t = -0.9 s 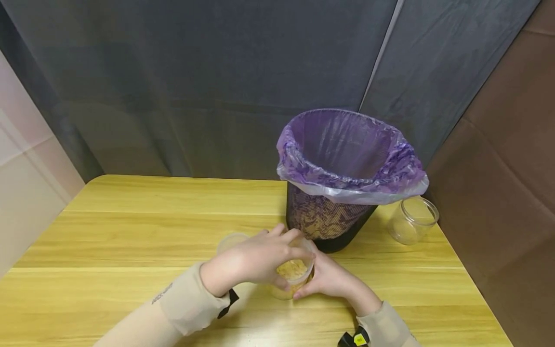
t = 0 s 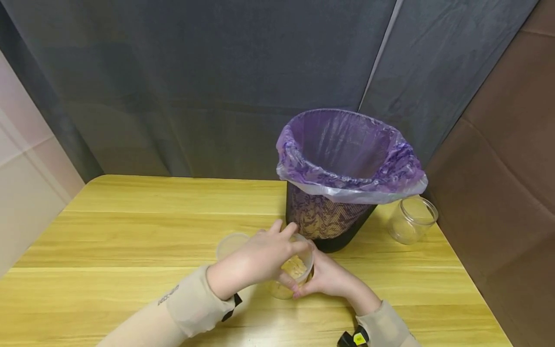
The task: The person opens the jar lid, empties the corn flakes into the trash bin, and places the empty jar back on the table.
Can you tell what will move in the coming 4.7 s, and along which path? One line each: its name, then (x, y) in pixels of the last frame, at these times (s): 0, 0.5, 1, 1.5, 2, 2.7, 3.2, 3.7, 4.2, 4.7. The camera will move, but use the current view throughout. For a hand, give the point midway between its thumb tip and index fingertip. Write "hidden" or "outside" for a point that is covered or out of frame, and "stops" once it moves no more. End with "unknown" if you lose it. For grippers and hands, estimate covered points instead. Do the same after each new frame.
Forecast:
clear round plastic lid: (289, 257) (289, 256) (288, 256) (288, 255) (288, 256) (289, 256) (288, 256) (288, 255) (283, 246) (271, 236)
left hand: (292, 269) (294, 263) (296, 261) (289, 263) (287, 273) (288, 271) (292, 268) (292, 263) (287, 251) (276, 236)

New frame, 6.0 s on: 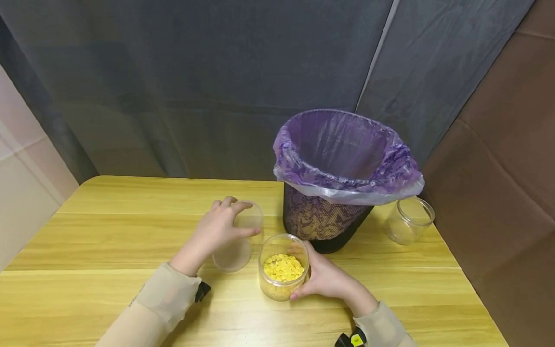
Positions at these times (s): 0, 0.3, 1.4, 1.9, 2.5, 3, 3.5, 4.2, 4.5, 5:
clear round plastic lid: (243, 221) (238, 217) (229, 214) (227, 218) (227, 220) (227, 220) (228, 222) (228, 222) (228, 222) hidden
clear plastic jar of corn flakes: (284, 268) (283, 268) (283, 268) (283, 268) (283, 268) (283, 268) (284, 266) (291, 260) (295, 257) (310, 250)
left hand: (246, 216) (241, 213) (228, 211) (227, 215) (227, 217) (226, 212) (234, 205) (246, 181) (251, 174) (264, 161)
right hand: (278, 268) (278, 268) (278, 268) (278, 268) (278, 268) (278, 267) (279, 266) (285, 259) (290, 258) (304, 252)

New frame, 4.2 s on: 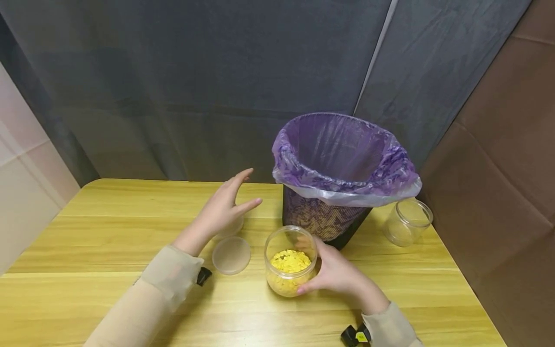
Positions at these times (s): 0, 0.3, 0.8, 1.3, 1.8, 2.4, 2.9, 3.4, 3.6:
clear plastic jar of corn flakes: (290, 261) (294, 259) (308, 251) (324, 248) (329, 249) (343, 243) (362, 229) (385, 219) (400, 208)
left hand: (246, 184) (250, 176) (264, 164) (280, 157) (287, 162) (287, 164) stops
right hand: (284, 261) (289, 259) (303, 253) (317, 251) (323, 252) (334, 249) (354, 237) (374, 231) (388, 220)

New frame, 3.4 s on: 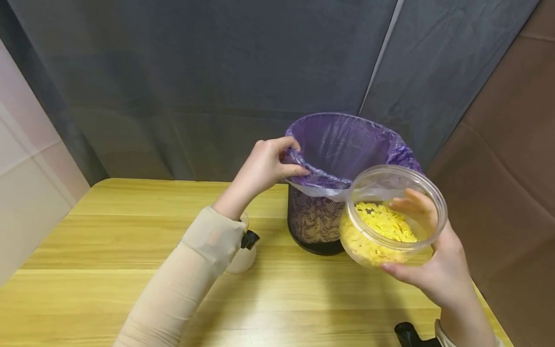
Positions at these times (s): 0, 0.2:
clear plastic jar of corn flakes: (390, 218) (406, 206)
right hand: (379, 229) (393, 219)

